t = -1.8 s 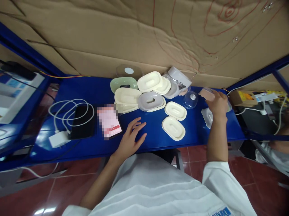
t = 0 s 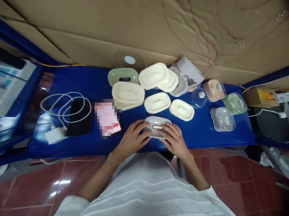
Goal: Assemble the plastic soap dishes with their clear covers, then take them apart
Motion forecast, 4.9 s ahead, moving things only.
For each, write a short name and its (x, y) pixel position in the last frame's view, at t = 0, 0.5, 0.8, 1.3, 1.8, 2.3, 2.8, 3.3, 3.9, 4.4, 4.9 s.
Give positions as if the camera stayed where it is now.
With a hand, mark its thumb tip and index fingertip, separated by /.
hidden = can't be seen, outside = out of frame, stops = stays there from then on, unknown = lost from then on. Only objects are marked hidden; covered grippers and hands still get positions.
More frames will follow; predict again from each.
gray slotted soap tray: (157, 127) (157, 125) (157, 127) (156, 129) (159, 128) (158, 129) (157, 131) (157, 131) (178, 127) (244, 127) (245, 128)
clear soap dish cover: (199, 98) (198, 96) (205, 98) (156, 126) (159, 127) (158, 127) (157, 130) (157, 129) (179, 126) (246, 125) (246, 127)
gray slotted soap tray: hidden hidden hidden (202, 97) (205, 117) (201, 107) stops
cream soap dish base: (128, 93) (128, 93) (128, 93) (128, 93) (128, 93) (128, 93) (128, 93) (128, 93) (128, 93) (128, 93) (111, 104)
left hand: (148, 135)/(151, 133) (149, 133)/(151, 131) (150, 136)/(149, 132) (150, 136)/(153, 122) (150, 136)/(154, 125) (150, 137)/(153, 127) (149, 138)/(152, 129) (150, 138)/(151, 128) (146, 135)/(147, 125) (138, 122)/(140, 114) (100, 102)/(102, 94)
right hand: (160, 140)/(157, 132) (192, 98)/(204, 92) (201, 102)/(206, 96) (162, 141)/(158, 131) (204, 114)/(209, 107) (191, 116)/(207, 104) (162, 142)/(161, 128) (160, 142)/(161, 128) (179, 138)/(193, 127) (229, 125)/(249, 128) (220, 132)/(235, 126)

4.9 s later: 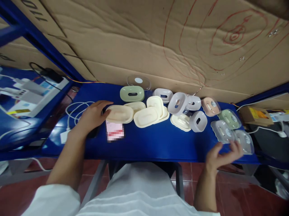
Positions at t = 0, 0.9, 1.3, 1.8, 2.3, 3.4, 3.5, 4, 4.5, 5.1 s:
cream soap dish base: (146, 117) (141, 131) (139, 135) (147, 137) hidden hidden hidden hidden hidden hidden
gray slotted soap tray: (177, 103) (177, 103) (177, 103) (175, 104) (150, 137) stops
clear soap dish cover: hidden hidden hidden hidden (183, 102) (183, 102) (183, 102) (184, 101) (176, 123) (148, 135)
cream soap dish base: (119, 113) (127, 100) stops
left hand: (110, 110)/(113, 105) (118, 95)/(120, 94) (131, 116)/(134, 113) (141, 148)/(152, 146) (140, 145)/(146, 142) (141, 145)/(146, 144) (142, 146)/(146, 144) (143, 146)/(147, 144) (142, 146)/(143, 142) (142, 145)/(144, 132)
right hand: (216, 145)/(229, 139) (148, 141)/(145, 138) (162, 125)/(160, 118) (174, 120)/(172, 113) (158, 156)/(154, 151) (156, 151)/(151, 144) (156, 151)/(152, 144) (173, 105)/(187, 97) (171, 135)/(182, 118) (155, 149)/(147, 138)

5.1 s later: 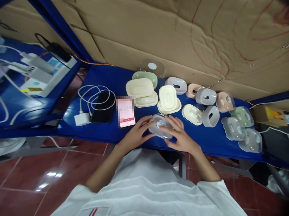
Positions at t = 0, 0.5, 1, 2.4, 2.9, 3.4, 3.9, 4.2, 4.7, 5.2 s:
gray slotted soap tray: (160, 127) (161, 128) (234, 137) (222, 134) stops
clear soap dish cover: (161, 125) (161, 126) (236, 135) (223, 133) stops
gray slotted soap tray: (210, 116) (210, 116) (210, 116) (214, 118) (164, 134) (165, 121) (161, 124) (164, 119) (162, 129) (160, 132)
left hand: (154, 134)/(157, 122) (154, 135)/(156, 124) (155, 133)/(158, 128) (154, 133)/(157, 130) (152, 137)/(161, 129) (154, 138)/(159, 131) stops
right hand: (166, 139)/(159, 128) (161, 138)/(160, 126) (219, 138)/(241, 139) (206, 122)/(210, 118) (172, 148)/(168, 142) (176, 131)/(172, 128) (178, 128)/(175, 129) (178, 128)/(175, 129) (172, 129)/(169, 127) (182, 127)/(179, 122)

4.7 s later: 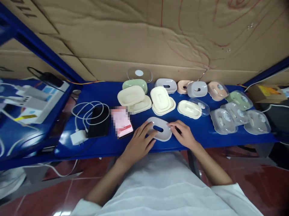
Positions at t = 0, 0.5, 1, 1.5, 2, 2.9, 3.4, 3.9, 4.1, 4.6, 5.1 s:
cream soap dish base: (189, 109) (189, 109) (189, 109) (184, 115) (159, 137) (161, 131) hidden hidden hidden hidden hidden
clear soap dish cover: (200, 107) (200, 107) (200, 107) (200, 107) (200, 107) (200, 107) (200, 107) (200, 107) (200, 107) (186, 116) (159, 128)
left hand: (154, 139)/(157, 132) (153, 140)/(157, 134) (152, 139)/(159, 132) (152, 139)/(158, 133) (151, 139)/(157, 134) (153, 138)/(159, 130) (152, 138)/(156, 135) (152, 139)/(156, 136) (153, 140)/(156, 137) (153, 141)/(157, 136) (153, 140)/(151, 122)
right hand: (170, 128)/(167, 126) (179, 123)/(176, 119) (180, 121)/(178, 116) (181, 122)/(179, 118) (175, 137)/(172, 132) (170, 131)/(167, 124) (165, 136)/(164, 130) (165, 139)/(161, 134) (172, 134)/(169, 127) (183, 124)/(187, 113) (164, 141)/(158, 130)

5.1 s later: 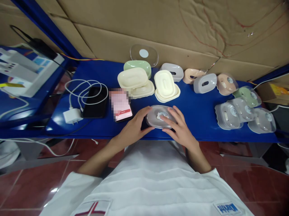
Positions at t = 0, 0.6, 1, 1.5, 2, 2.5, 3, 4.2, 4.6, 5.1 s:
gray slotted soap tray: (160, 118) (161, 118) (161, 119) (237, 102) (252, 108) stops
clear soap dish cover: (161, 116) (161, 115) (161, 117) (239, 99) (254, 106) stops
gray slotted soap tray: (205, 83) (205, 83) (205, 83) (205, 83) (205, 83) (201, 89) (195, 98) (171, 109) (168, 110) (169, 113)
cream soap dish base: (169, 95) (169, 95) (169, 95) (169, 95) (169, 95) (169, 95) (169, 94) (168, 120) hidden hidden
left hand: (153, 127)/(153, 108) (153, 127)/(156, 111) (154, 128)/(156, 114) (154, 129)/(158, 117) (154, 129)/(157, 122) (154, 129)/(157, 122) (163, 113)/(164, 105) (159, 122)/(168, 114) (159, 120)/(162, 117) (159, 120)/(162, 117)
right hand: (164, 129)/(160, 117) (166, 130)/(163, 116) (166, 130)/(164, 116) (222, 110)/(244, 100) (240, 107)/(273, 102) (192, 97)/(196, 89) (181, 107)/(175, 100) (175, 122)/(169, 117) (169, 124)/(164, 117) (185, 85)/(192, 79)

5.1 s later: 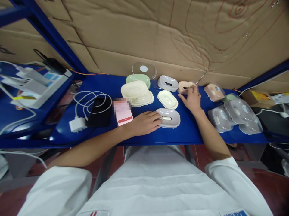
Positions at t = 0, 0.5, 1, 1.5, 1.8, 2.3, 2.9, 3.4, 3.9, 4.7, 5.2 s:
gray slotted soap tray: (168, 118) (166, 117) (166, 118) (163, 118) (162, 117) (188, 109) (200, 99) stops
clear soap dish cover: (193, 90) (187, 92) (190, 90) (164, 116) (162, 115) (189, 107) (201, 97) stops
cream soap dish base: (168, 100) (168, 100) (168, 100) (168, 100) (168, 100) (168, 100) (168, 100) (164, 112) (160, 117) (161, 120) hidden
peach slotted soap tray: (186, 88) (180, 93) (179, 93) (179, 93) (179, 93) (179, 93) (181, 91) (182, 91) (166, 99) (160, 110) (162, 112)
left hand: (159, 125)/(161, 122) (157, 124)/(159, 122) (159, 126)/(159, 122) (156, 125)/(162, 113) (156, 124)/(159, 114) (157, 124)/(163, 115) (157, 123)/(163, 113) (155, 120)/(157, 118) (151, 122)/(158, 109) (156, 119)/(155, 117) (157, 120)/(157, 118)
right hand: (180, 93)/(186, 88) (187, 95)/(188, 89) (185, 89)/(191, 88) (167, 128)/(165, 115) (164, 127)/(162, 114) (196, 116)/(195, 107) (175, 105)/(174, 98) (177, 101)/(173, 95) (170, 107)/(168, 101) (165, 121)/(162, 119) (156, 78)/(153, 68)

